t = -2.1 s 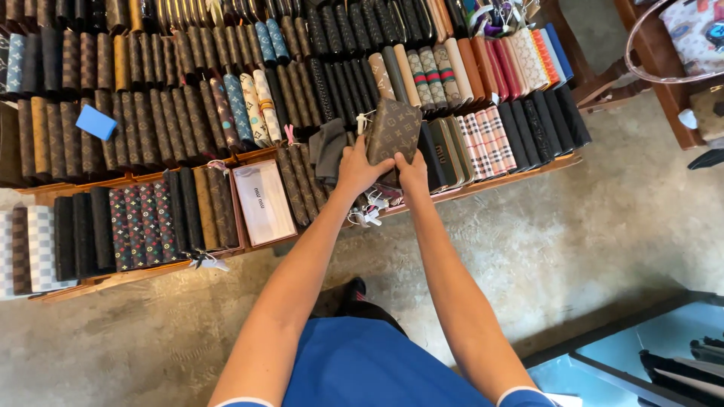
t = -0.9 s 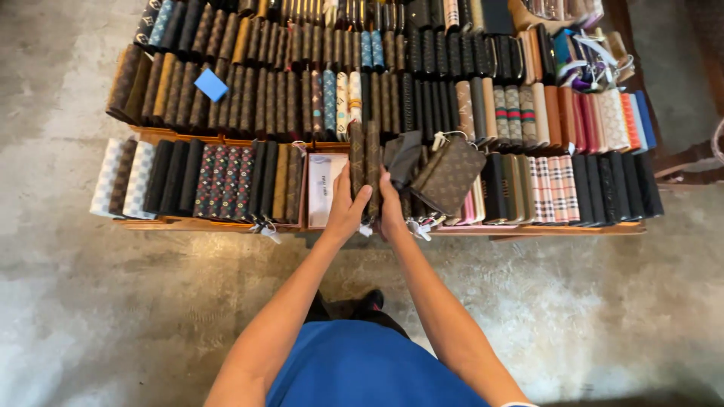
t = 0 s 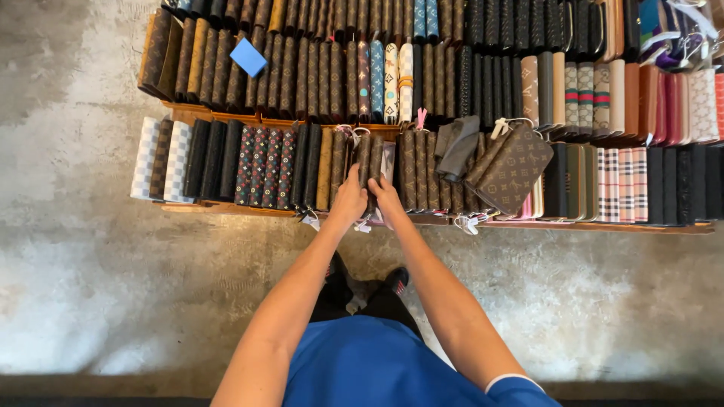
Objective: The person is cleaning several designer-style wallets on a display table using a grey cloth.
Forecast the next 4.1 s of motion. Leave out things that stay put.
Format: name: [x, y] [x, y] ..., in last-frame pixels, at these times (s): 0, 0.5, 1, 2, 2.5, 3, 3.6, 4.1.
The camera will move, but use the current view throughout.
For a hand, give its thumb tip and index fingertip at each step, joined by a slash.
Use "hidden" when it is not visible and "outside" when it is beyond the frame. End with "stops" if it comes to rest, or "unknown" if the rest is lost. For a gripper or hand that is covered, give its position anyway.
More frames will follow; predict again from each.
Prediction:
pair of brown monogram wallets: [369, 174] [362, 173] [365, 169] [364, 176] [364, 176] [364, 176] [362, 175] [354, 174]
pair of brown monogram wallets: [510, 168] [510, 168] [510, 168] [499, 159] [510, 171] [487, 170] [405, 167] [378, 174]
left hand: [363, 191]/[352, 167] [358, 196]/[357, 170] [381, 186]/[383, 166] [486, 173]/[477, 152] [529, 175]/[521, 163] [490, 187]/[486, 168] [383, 198]/[374, 173] [352, 199]/[359, 173]
right hand: [370, 180]/[368, 172] [365, 174]/[377, 168] [384, 179]/[392, 164] [501, 177]/[536, 162] [543, 181]/[525, 164] [505, 192]/[508, 159] [407, 189]/[422, 154] [374, 193]/[395, 162]

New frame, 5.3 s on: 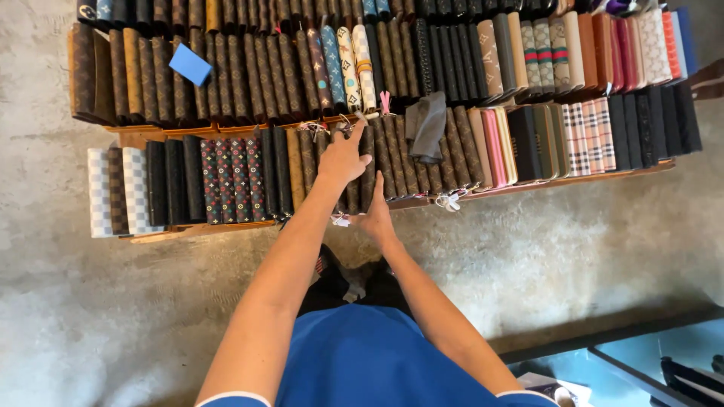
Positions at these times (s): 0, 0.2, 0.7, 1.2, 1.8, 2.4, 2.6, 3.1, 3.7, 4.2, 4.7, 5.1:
left hand: [367, 158]/[360, 119] [380, 162]/[365, 115] [370, 153]/[359, 116] [355, 171]/[344, 123] [352, 171]/[344, 126] [356, 176]/[349, 123] [355, 170]/[346, 123] [357, 155]/[349, 126] [355, 148]/[343, 119] [354, 145]/[345, 117] [333, 167]/[320, 137] [333, 172]/[321, 150]
right hand: [345, 219]/[382, 170] [351, 222]/[379, 173] [362, 204]/[366, 179] [360, 179]/[371, 160] [364, 179]/[369, 159] [360, 178]/[376, 159] [361, 178]/[375, 160] [364, 178]/[375, 159] [363, 166]/[373, 150] [368, 169]/[379, 151] [364, 176]/[375, 157] [363, 175]/[379, 158]

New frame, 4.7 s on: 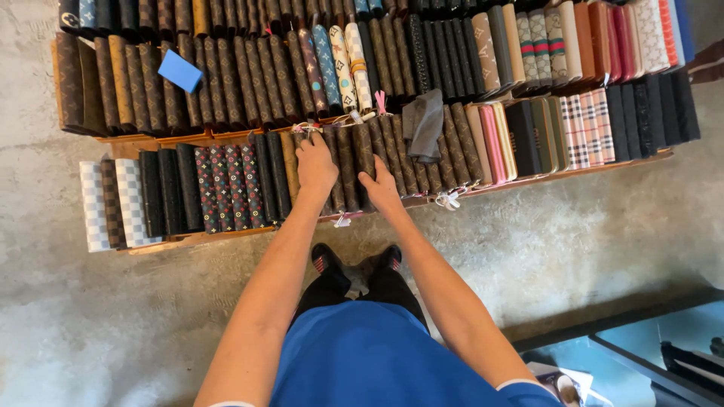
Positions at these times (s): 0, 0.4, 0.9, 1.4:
left hand: [328, 165]/[313, 135] [328, 170]/[315, 147] [327, 183]/[316, 155] [321, 180]/[311, 149]

